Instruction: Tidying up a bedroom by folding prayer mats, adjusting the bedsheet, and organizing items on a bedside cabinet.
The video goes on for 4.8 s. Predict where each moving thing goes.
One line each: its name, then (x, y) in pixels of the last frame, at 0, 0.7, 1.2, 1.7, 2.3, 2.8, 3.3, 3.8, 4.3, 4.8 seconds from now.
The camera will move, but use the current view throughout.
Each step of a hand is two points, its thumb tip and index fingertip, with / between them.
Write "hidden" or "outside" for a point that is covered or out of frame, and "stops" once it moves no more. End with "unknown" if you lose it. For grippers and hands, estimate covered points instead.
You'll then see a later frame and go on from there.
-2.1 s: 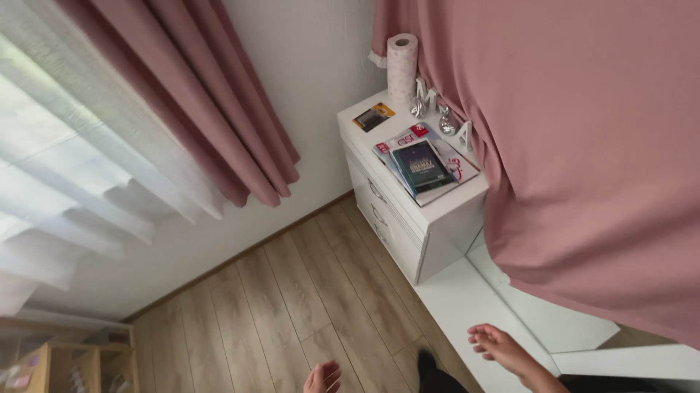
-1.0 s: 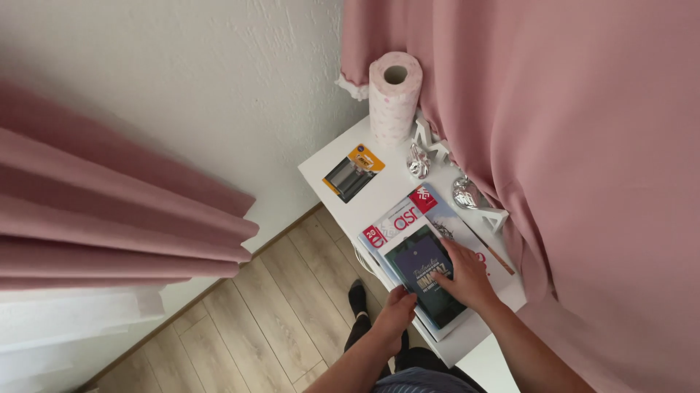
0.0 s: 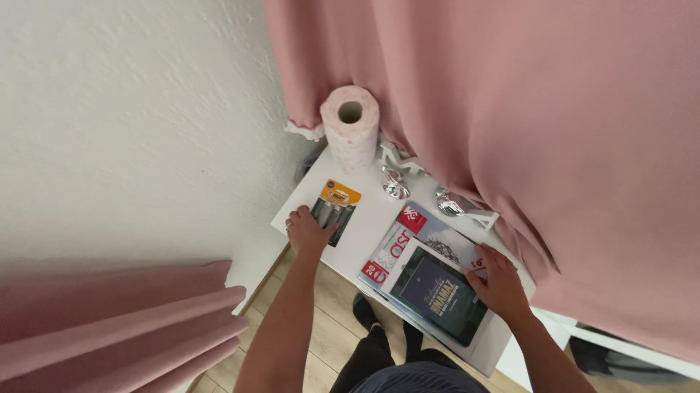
stack of books and magazines: (437, 285) (437, 285) (437, 285) (437, 285) (425, 296) (374, 293) (314, 266) (293, 237) (299, 208) (306, 196)
yellow and black BIC pack: (335, 212) (334, 218) (426, 293) (435, 301) (419, 306) (363, 301) (296, 265) (279, 230) (284, 198) (290, 185)
pink patterned paper towel roll: (351, 129) (351, 129) (351, 129) (351, 129) (351, 129) (351, 129) (355, 130) (372, 142) (482, 286) (477, 280)
left hand: (336, 226)/(306, 213) (341, 227)/(325, 226) (436, 310)/(432, 303) (421, 322)/(418, 325) (423, 330)/(402, 326) (368, 322)/(345, 310) (289, 275)/(276, 257) (268, 237)/(262, 219) (274, 203)/(266, 188) (282, 189)/(276, 174)
right hand: (467, 272)/(479, 246) (481, 273)/(478, 257) (443, 297)/(440, 270) (459, 294)/(459, 273) (462, 288)/(471, 265) (413, 300)/(417, 278) (340, 165)/(344, 131) (350, 158)/(362, 131) (471, 315)/(490, 289) (451, 302)/(489, 287)

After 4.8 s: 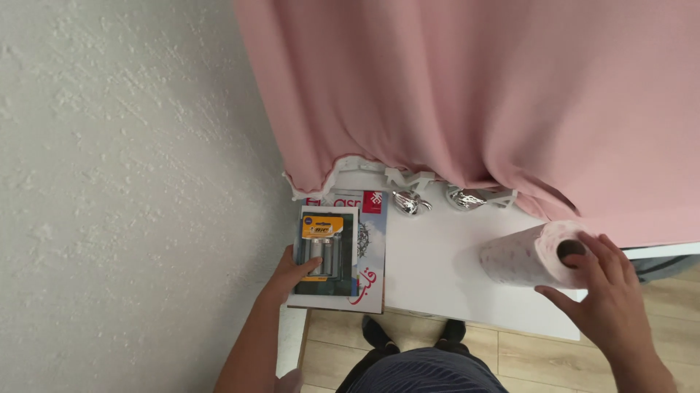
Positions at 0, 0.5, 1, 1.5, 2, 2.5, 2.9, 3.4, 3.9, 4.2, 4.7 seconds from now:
stack of books and magazines: (339, 252) (341, 249) (341, 247) (343, 245) (342, 247) (342, 245) (340, 247) (345, 243) (354, 236) (359, 234) (362, 231)
yellow and black BIC pack: (319, 249) (323, 247) (322, 245) (324, 244) (324, 246) (324, 245) (324, 245) (329, 241) (338, 231) stops
silver bird figurine: (409, 202) (409, 202) (409, 202) (409, 202) (409, 202) (414, 202) (418, 206) (424, 210) stops
silver bird figurine: (466, 198) (466, 198) (464, 197) (466, 201) (481, 212) stops
white decorative letter sign: (451, 187) (451, 187) (451, 187) (451, 187) (451, 187) (451, 187) (448, 186) (456, 188) (464, 191) stops
left hand: (321, 257)/(300, 244) (325, 257)/(304, 244) (326, 256)/(309, 244) (323, 253)/(306, 241) (323, 253)/(305, 240) (329, 254)/(306, 240) (325, 256)/(307, 243) (329, 250)/(310, 236) (347, 238)/(318, 219) stops
right hand: (542, 290)/(571, 261) (442, 235)/(442, 218) (456, 209)/(469, 196) (461, 208)/(473, 194) (452, 219)/(449, 197) (416, 215)/(414, 195) (411, 198)/(412, 186) (420, 183)/(413, 171) (436, 188)/(433, 180) (436, 183)/(434, 176) (440, 190)/(438, 181)

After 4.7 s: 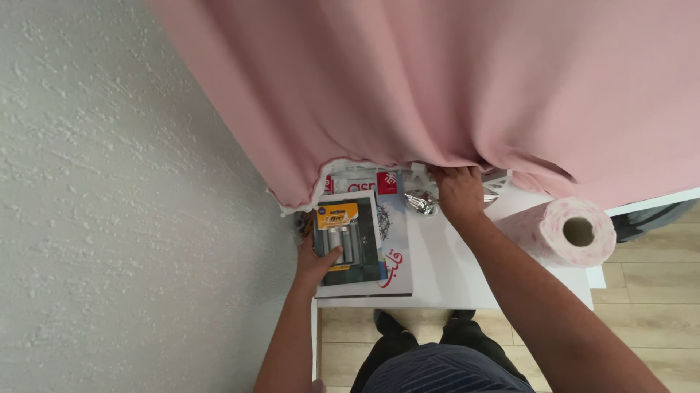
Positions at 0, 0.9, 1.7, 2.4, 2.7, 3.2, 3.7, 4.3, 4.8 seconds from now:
pink patterned paper towel roll: (559, 233) (559, 233) (553, 234) (590, 183) stops
silver bird figurine: (421, 202) (421, 202) (421, 202) (421, 202) (422, 204) (421, 208) (433, 227) (448, 237) (445, 233)
silver bird figurine: (488, 196) (488, 196) (488, 196) (488, 196) (488, 196) (473, 196) (488, 224) (495, 235) (490, 232)
left hand: (343, 245)/(313, 231) (337, 246)/(308, 234) (475, 262)/(484, 232) (459, 218)/(455, 202) (437, 217)/(435, 187) (426, 214)/(435, 192) (436, 235)/(446, 211) (448, 245)/(465, 222) (428, 198)/(432, 170)
right hand: (435, 179)/(432, 170) (405, 279)/(408, 260) (524, 266)/(556, 237) (568, 225)/(585, 192) (581, 254)/(589, 244) (473, 214)/(477, 184) (499, 231)/(488, 206) (510, 234)/(491, 222) (531, 203)/(517, 182)

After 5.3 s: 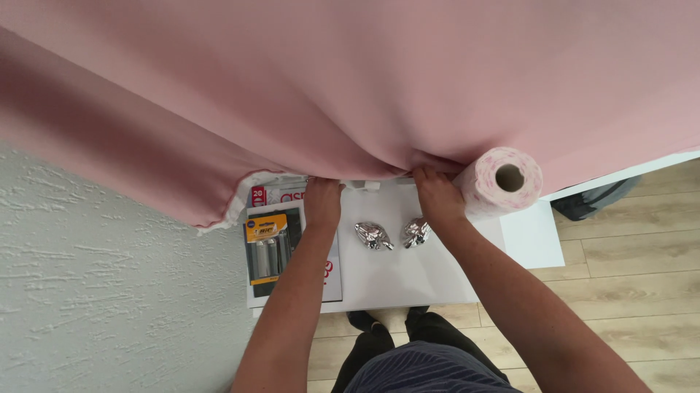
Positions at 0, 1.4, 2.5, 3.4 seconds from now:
left hand: (342, 190)/(336, 176) (352, 196)/(351, 186) (315, 201)/(309, 190) (411, 365)/(419, 365)
right hand: (429, 191)/(420, 177) (427, 197)/(412, 183) (426, 229)/(419, 217) outside

